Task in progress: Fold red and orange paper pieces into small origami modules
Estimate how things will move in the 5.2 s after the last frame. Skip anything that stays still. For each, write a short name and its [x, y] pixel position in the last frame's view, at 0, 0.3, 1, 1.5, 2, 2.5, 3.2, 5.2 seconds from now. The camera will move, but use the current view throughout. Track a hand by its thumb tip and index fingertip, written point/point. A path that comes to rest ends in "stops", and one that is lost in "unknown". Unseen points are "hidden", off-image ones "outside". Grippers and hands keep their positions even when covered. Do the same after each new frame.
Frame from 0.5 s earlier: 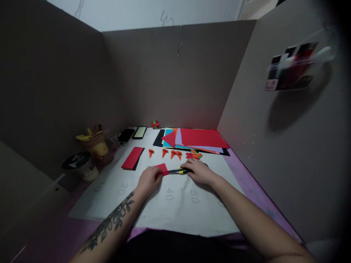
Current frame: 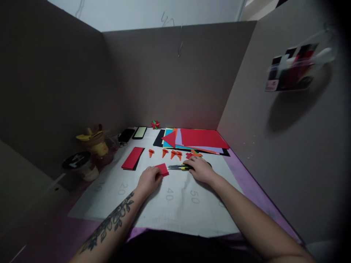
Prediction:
yellow and black utility knife: [186, 167] [185, 167] [185, 170] [185, 169] [185, 170] [185, 172] [190, 167] [184, 175]
left hand: [161, 176]/[160, 177] [162, 175]/[160, 179] [158, 173]/[161, 173] [164, 177]/[170, 175] [160, 175]/[165, 174] [158, 176]/[166, 171] [159, 175]/[164, 171] [162, 176]/[168, 173]
right hand: [191, 169]/[183, 164] [191, 169]/[183, 164] [189, 173]/[180, 168] [190, 171]/[181, 167] [189, 171]/[180, 168] [190, 174]/[180, 170] [196, 169]/[186, 164] [190, 176]/[179, 173]

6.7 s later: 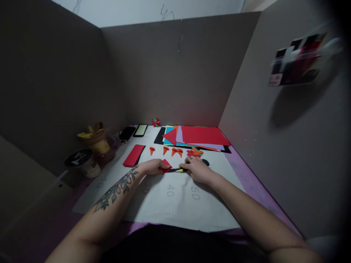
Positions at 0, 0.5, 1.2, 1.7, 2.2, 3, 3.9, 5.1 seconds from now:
yellow and black utility knife: [184, 169] [183, 170] [222, 149] [231, 162] [231, 162] [231, 162] [231, 162] [219, 146]
small red paper piece: [166, 166] [166, 166] [165, 165] [166, 166] [167, 169] [166, 173] [175, 168] [170, 168]
left hand: [162, 173]/[170, 170] [165, 172]/[167, 172] [166, 174]/[165, 167] [167, 176]/[165, 173] [167, 177]/[168, 178] [168, 170]/[166, 168] [173, 166]/[176, 167] [171, 176]/[168, 156]
right hand: [188, 170]/[179, 167] [186, 171]/[176, 168] [223, 155]/[219, 147] [190, 162]/[187, 158] [171, 178]/[172, 175] [187, 158]/[185, 156] [178, 166]/[177, 168] [220, 155]/[218, 148]

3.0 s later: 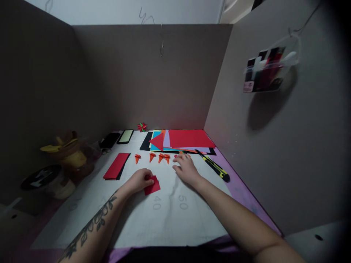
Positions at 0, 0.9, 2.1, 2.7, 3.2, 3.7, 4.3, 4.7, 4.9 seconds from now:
yellow and black utility knife: [216, 167] [216, 167] [205, 152] [180, 173] [175, 175] [175, 177] [173, 182] [174, 185] [173, 186]
small red paper piece: [152, 185] [160, 179] [157, 179] [158, 178] [155, 178] stops
left hand: [154, 181]/[153, 179] [159, 178]/[162, 179] [157, 187]/[154, 166] [156, 186]/[159, 170] [151, 181]/[154, 172] [148, 177]/[155, 173] [150, 175]/[155, 171] stops
right hand: [174, 166]/[172, 163] [164, 177]/[163, 179] [206, 160]/[204, 153] [189, 175]/[180, 171] [180, 175]/[172, 171] [182, 178]/[172, 174] [182, 183]/[172, 179] [182, 187]/[173, 182] [181, 189]/[173, 182]

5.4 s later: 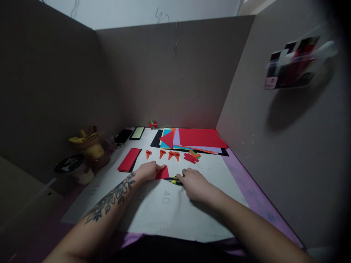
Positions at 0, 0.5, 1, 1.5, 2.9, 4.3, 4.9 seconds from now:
yellow and black utility knife: [179, 182] [178, 182] [176, 183] [206, 153] [224, 162] stops
small red paper piece: [163, 172] [163, 173] [163, 173] [162, 172] [162, 176] [170, 167] [168, 168]
left hand: [163, 170]/[165, 168] [163, 168]/[164, 168] [162, 170]/[164, 168] [160, 173]/[161, 166] [161, 181]/[159, 172] [170, 173]/[169, 167] [166, 172]/[167, 169]
right hand: [188, 186]/[179, 179] [185, 187]/[177, 179] [183, 188]/[175, 181] [209, 160]/[204, 152] [175, 175]/[169, 169] [177, 167]/[174, 162] [175, 173]/[171, 164]

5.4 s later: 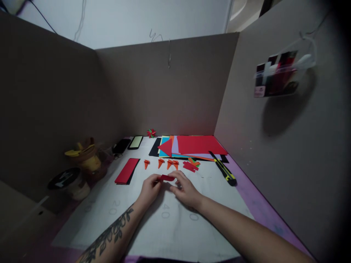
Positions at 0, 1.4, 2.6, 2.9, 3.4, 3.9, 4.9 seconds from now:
small red paper piece: [167, 178] [165, 181] [169, 183] [169, 189] [167, 182] [169, 182] [170, 184]
left hand: [161, 182]/[165, 180] [162, 178]/[164, 176] [145, 171]/[144, 165] [167, 184]/[166, 179] [166, 183]/[165, 180] [167, 186]/[166, 189] [167, 187]/[165, 191]
right hand: [173, 188]/[167, 177] [172, 194]/[164, 175] [175, 182]/[175, 185] [175, 184]/[171, 174] [174, 181]/[174, 182] stops

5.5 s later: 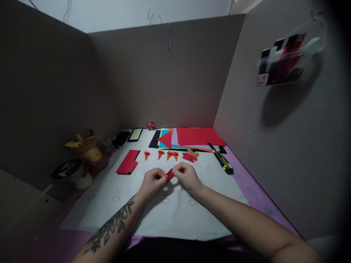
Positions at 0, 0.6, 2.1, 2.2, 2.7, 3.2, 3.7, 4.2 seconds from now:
left hand: [167, 177]/[164, 181] [168, 178]/[164, 182] [164, 171]/[160, 177] [164, 171]/[160, 177] [164, 171]/[158, 177] [163, 171]/[158, 177] [164, 171]/[159, 168] [167, 175]/[165, 172]
right hand: [173, 170]/[175, 172] [173, 171]/[175, 173] [176, 170]/[181, 166] [176, 170]/[181, 166] [175, 171]/[180, 167] [175, 171]/[180, 167] [176, 171]/[179, 166] [173, 175]/[172, 177]

